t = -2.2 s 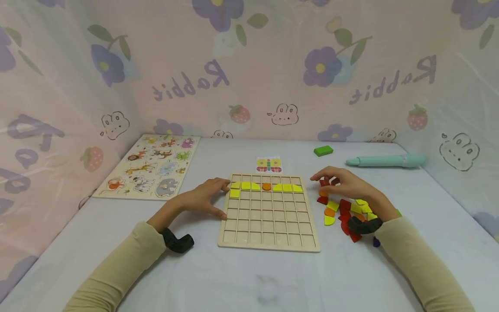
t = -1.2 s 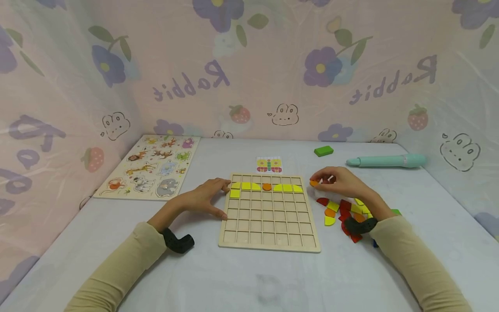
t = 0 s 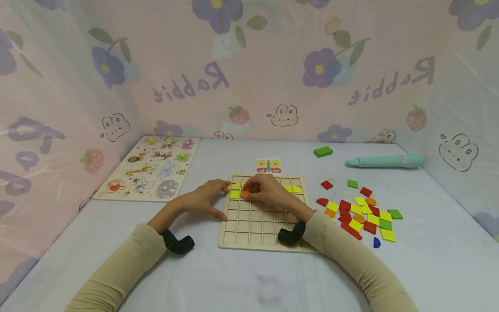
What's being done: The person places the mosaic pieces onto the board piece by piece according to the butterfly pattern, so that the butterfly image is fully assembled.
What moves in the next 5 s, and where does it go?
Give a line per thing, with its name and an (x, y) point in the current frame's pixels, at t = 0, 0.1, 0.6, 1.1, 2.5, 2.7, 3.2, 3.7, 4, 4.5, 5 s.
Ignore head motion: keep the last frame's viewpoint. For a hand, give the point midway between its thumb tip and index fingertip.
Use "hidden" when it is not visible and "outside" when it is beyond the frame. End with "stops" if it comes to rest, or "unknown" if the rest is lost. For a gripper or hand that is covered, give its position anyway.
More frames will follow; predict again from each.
yellow square tile: (332, 206) (332, 206) (332, 206) (332, 206) (315, 189) (290, 185) (258, 191) (256, 195) stops
right hand: (244, 195) (245, 195) (246, 194) (312, 193) (318, 192) (293, 187) (260, 193) (257, 196) (257, 197) (282, 182) (343, 177)

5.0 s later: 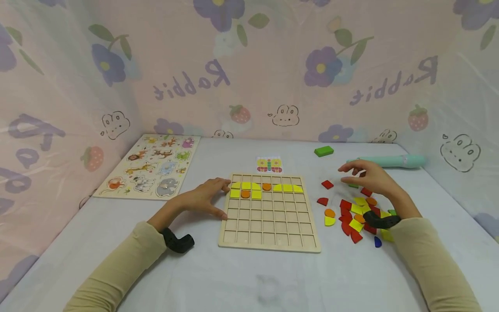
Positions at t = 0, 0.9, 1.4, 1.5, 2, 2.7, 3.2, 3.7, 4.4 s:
green square tile: (353, 185) (344, 180) (281, 185) (273, 188) (267, 194) stops
right hand: (344, 176) (346, 182) (283, 187) (276, 190) (268, 195) (270, 194) (324, 190) (362, 201) (362, 201)

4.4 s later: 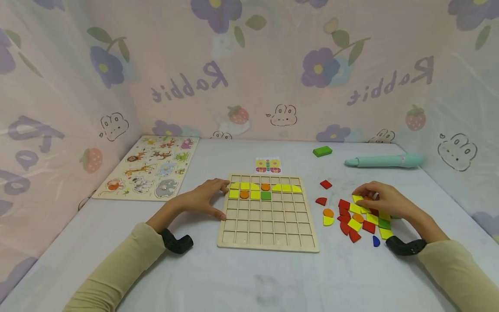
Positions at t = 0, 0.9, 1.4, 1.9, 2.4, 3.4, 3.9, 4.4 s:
yellow square tile: (358, 198) (318, 182) (278, 190) (276, 195) stops
right hand: (360, 201) (320, 185) (280, 193) (277, 197) (279, 197) (367, 190) (374, 201) (368, 195)

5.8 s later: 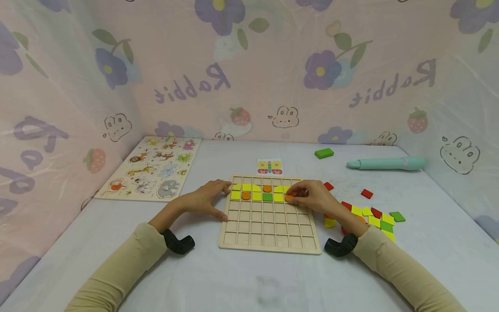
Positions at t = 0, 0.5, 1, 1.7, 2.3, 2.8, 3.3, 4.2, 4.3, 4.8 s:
yellow square tile: (357, 210) (357, 210) (357, 210) (355, 206) (348, 196) (299, 193) (300, 198) stops
right hand: (290, 198) (299, 193) (350, 201) (356, 209) (349, 200) (302, 196) (302, 200) (306, 197) (311, 197) (331, 223)

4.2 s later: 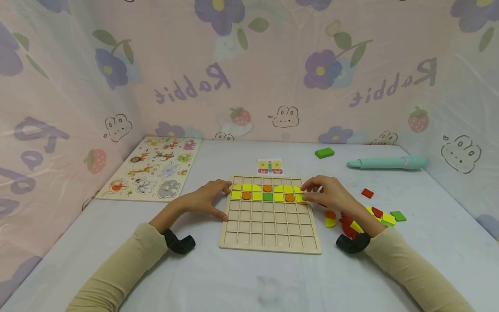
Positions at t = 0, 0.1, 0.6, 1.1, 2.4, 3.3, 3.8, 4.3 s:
yellow quarter-circle tile: (330, 222) (330, 222) (329, 220) (332, 211) (248, 197) (238, 204) stops
right hand: (306, 197) (311, 197) (331, 222) (333, 213) (252, 199) (238, 208) stops

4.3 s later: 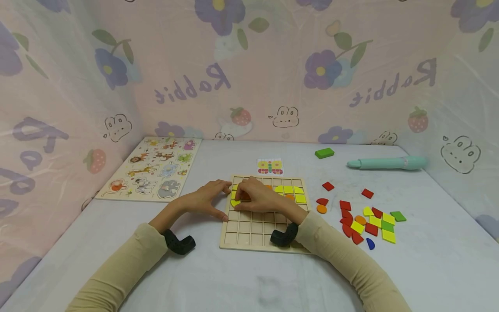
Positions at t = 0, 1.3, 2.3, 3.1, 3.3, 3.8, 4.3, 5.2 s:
yellow square tile: (389, 218) (389, 218) (385, 209) (257, 200) (252, 201) (248, 201) (246, 204) (246, 204)
right hand: (237, 206) (388, 219) (385, 211) (259, 202) (252, 203) (248, 204) (246, 206) (266, 196)

